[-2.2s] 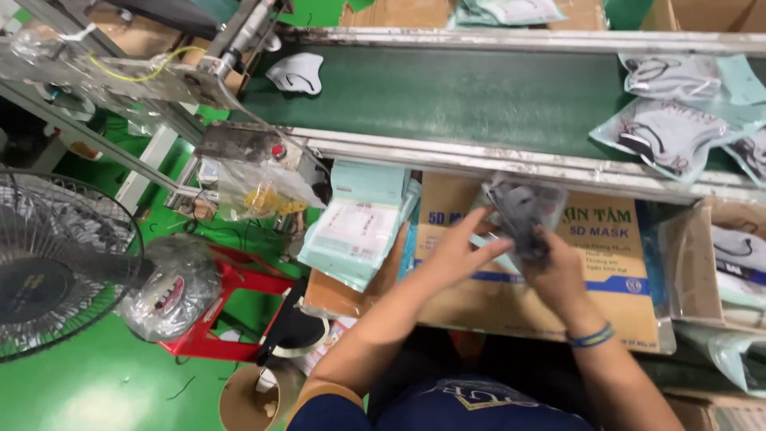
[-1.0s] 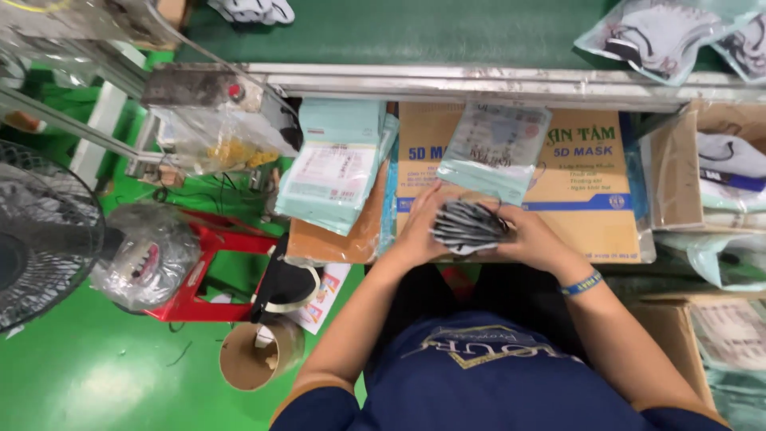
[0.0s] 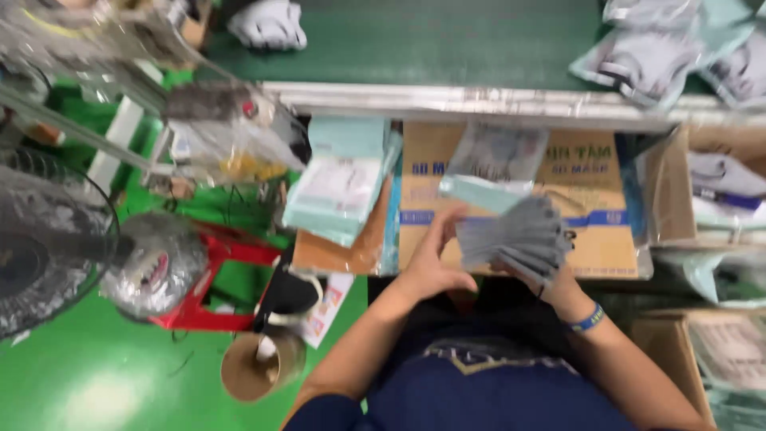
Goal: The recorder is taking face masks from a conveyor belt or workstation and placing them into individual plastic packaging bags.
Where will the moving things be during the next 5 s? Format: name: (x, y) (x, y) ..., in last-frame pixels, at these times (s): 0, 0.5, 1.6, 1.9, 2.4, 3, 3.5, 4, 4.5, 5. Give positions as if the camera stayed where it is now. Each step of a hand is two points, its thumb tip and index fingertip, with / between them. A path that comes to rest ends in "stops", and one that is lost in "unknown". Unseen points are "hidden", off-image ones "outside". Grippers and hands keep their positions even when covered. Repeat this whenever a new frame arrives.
stack of grey face masks: (517, 237) (463, 268) (457, 230) (481, 211) (513, 242) (524, 313) (516, 309) (626, 79) (628, 33) (628, 33)
teal and clear plastic mask bag: (496, 162) (495, 172) (546, 190) (515, 202) (495, 243) (513, 303) (515, 300) (618, 70) (624, 31) (624, 31)
stack of teal packaging bags: (339, 180) (339, 180) (339, 180) (339, 180) (339, 180) (339, 180) (339, 180) (345, 186) (388, 192) (361, 190)
left hand: (481, 290)/(467, 223) (455, 259)/(461, 215) (459, 225)/(460, 208) (475, 224)/(476, 209) (487, 257)/(504, 249) (500, 288)/(494, 263) (499, 288)/(495, 279) (366, 162)/(346, 154) (384, 192)/(362, 192) (303, 200)/(287, 186)
right hand: (498, 273)/(498, 253) (498, 210)/(495, 203) (492, 211)/(486, 197) (482, 229)/(479, 196) (480, 290)/(471, 263) (535, 286)/(528, 276) (535, 287)/(526, 281) (633, 175)/(626, 157) (433, 192)/(411, 166) (419, 187)/(408, 179)

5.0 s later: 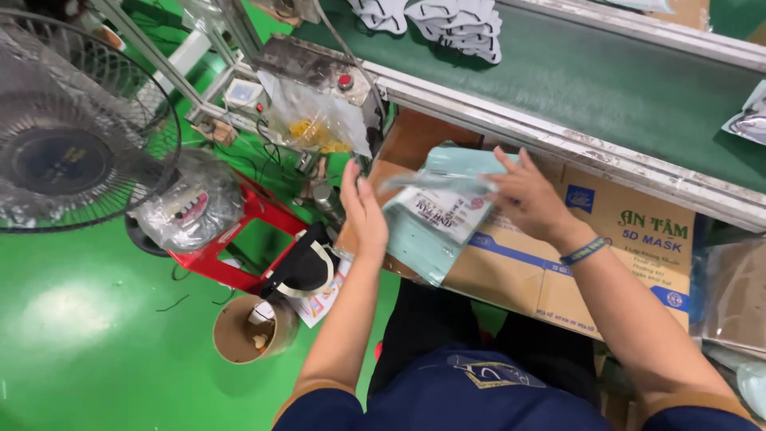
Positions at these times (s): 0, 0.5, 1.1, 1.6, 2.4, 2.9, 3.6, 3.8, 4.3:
stack of teal packaging bags: (440, 192) (545, 251) (528, 278) (606, 237) stops
stack of teal packaging bags: (433, 230) (433, 230) (433, 230) (433, 230) (433, 230) (433, 230) (406, 147) (407, 159) (407, 159)
stack of grey face masks: (457, 25) (457, 25) (457, 25) (457, 25) (466, 5) (593, 109) (554, 224) (523, 218) (486, 237)
left hand: (372, 182)/(358, 163) (486, 241)/(492, 224) (479, 180)/(482, 174) (284, 98)/(287, 99) (465, 46)/(470, 25) (558, 109)/(539, 109) (441, 184)/(447, 157) (480, 236)/(499, 180) (461, 257)/(465, 221)
right hand: (493, 204)/(484, 193) (588, 241)/(581, 241) (549, 287)/(559, 246) (634, 245)/(637, 239) (647, 273)/(643, 274) (537, 202)/(595, 144) (558, 254)/(557, 242) (526, 251)/(528, 224) (481, 268)/(491, 216)

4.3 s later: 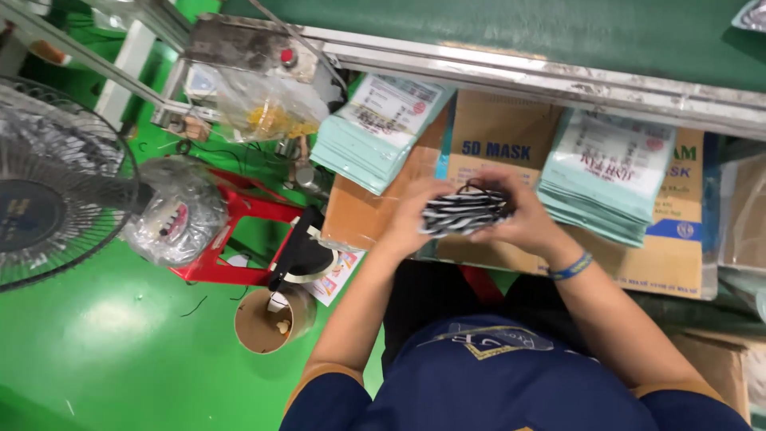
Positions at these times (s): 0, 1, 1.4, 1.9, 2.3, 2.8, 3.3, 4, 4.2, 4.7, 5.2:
stack of grey face masks: (467, 211) (518, 200) (481, 218) (562, 252) (561, 192) (583, 164) (550, 287) (548, 285) (642, 163) (692, 9) (692, 9)
teal and clear plastic mask bag: hidden hidden (618, 158) (607, 160) (620, 179) (635, 152) (555, 279) (560, 285) (666, 147) (688, 21) (688, 21)
stack of grey face masks: outside outside outside outside outside outside outside outside outside outside (518, 28)
left hand: (452, 225)/(450, 187) (473, 239)/(472, 180) (473, 209)/(470, 188) (557, 256)/(548, 227) (553, 197)/(552, 179) (557, 182)/(563, 168) (533, 276)/(529, 264) (521, 252)/(526, 245) (601, 124)/(599, 119) outside (507, 19)/(489, 12)
right hand: (474, 234)/(476, 178) (493, 230)/(494, 204) (579, 209)/(574, 194) (600, 177)/(601, 163) (627, 175)/(609, 162) (573, 206)/(589, 162) (594, 286)/(593, 249) (651, 285)/(649, 271) outside (698, 216)/(685, 218) (521, 150)/(566, 78)

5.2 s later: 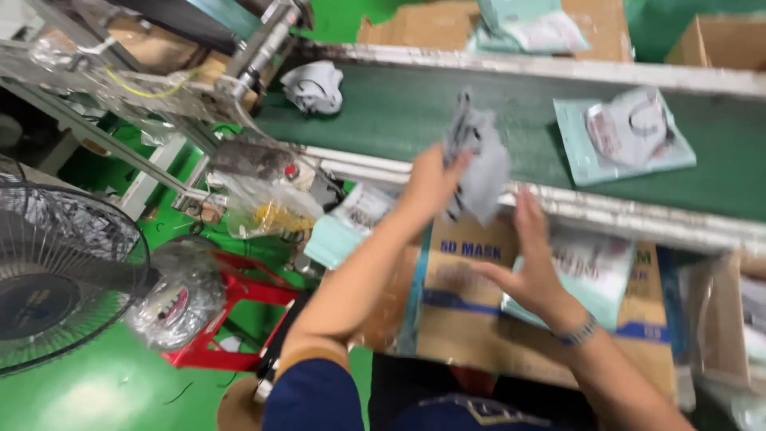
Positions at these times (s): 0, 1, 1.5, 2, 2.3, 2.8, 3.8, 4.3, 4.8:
stack of grey face masks: (476, 162) (437, 326) (441, 335) (473, 302) (477, 306) (464, 315) (444, 339) (537, 342) (521, 286)
left hand: (467, 155)/(455, 146) (431, 341)/(424, 289) (443, 350)/(442, 295) (462, 316)/(449, 292) (468, 321)/(461, 297) (438, 334)/(432, 323) (424, 343)/(429, 321) (530, 345)/(528, 313) (506, 290)/(517, 272)
right hand: (482, 262)/(511, 207) (453, 343)/(454, 309) (460, 338)/(454, 308) (469, 327)/(466, 304) (471, 331)/(469, 306) (487, 307)/(472, 301) (489, 339)/(478, 317) (561, 281)/(572, 279) (573, 273)/(559, 265)

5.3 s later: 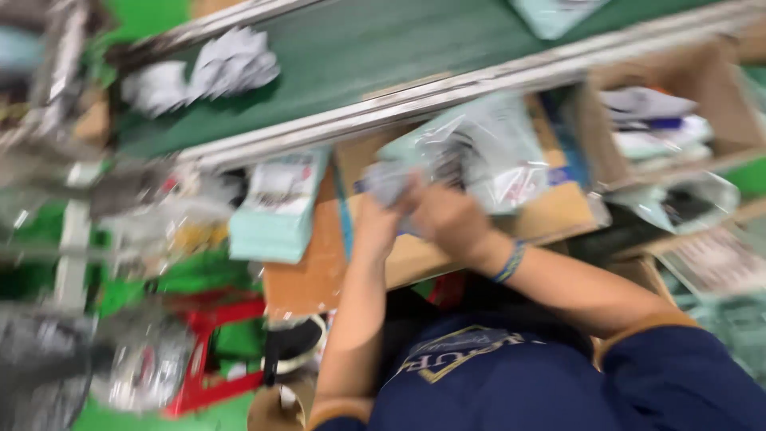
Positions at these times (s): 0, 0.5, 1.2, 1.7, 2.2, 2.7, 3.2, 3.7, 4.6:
stack of grey face masks: (421, 171) (471, 259) (485, 268) (500, 280) (510, 40) stops
teal and clear plastic mask bag: (473, 153) (467, 257) (426, 294) (499, 274) (509, 35) stops
stack of grey face masks: (233, 63) (233, 63) (233, 63) (233, 63) (249, 69) (314, 60) (390, 223) (405, 269) (418, 230)
left hand: (408, 193)/(406, 182) (400, 285)/(410, 274) (420, 288)/(416, 278) (450, 271)/(439, 265) (287, 106)/(246, 61) (296, 52)/(293, 53) (381, 263)/(341, 196) (386, 277)/(373, 245) (410, 277)/(390, 226)
right hand: (418, 217)/(415, 188) (455, 330)/(435, 283) (477, 301)/(469, 286) (512, 248)/(494, 234) unknown

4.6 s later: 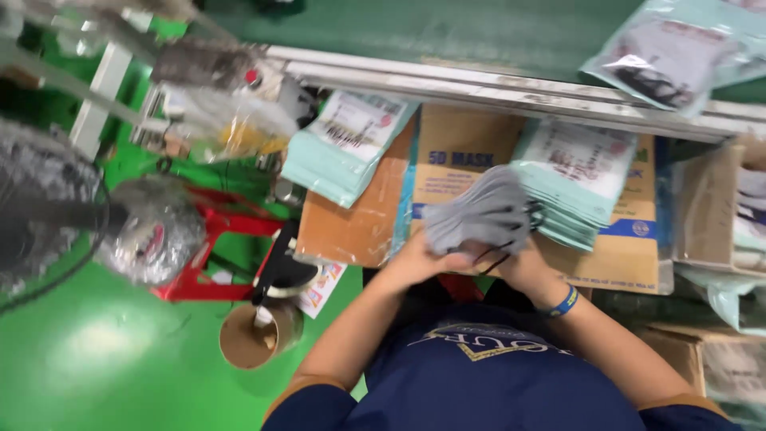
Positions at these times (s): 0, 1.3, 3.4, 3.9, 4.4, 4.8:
stack of grey face masks: (479, 218) (554, 250) hidden hidden outside outside
teal and clear plastic mask bag: (578, 165) (572, 161) hidden hidden (732, 2) (732, 2)
left hand: (466, 263)/(463, 204) (530, 250)/(530, 229) (552, 236)/(547, 210) (525, 173)/(530, 131) outside outside
right hand: (484, 246)/(483, 218) (567, 177)/(576, 172) unknown

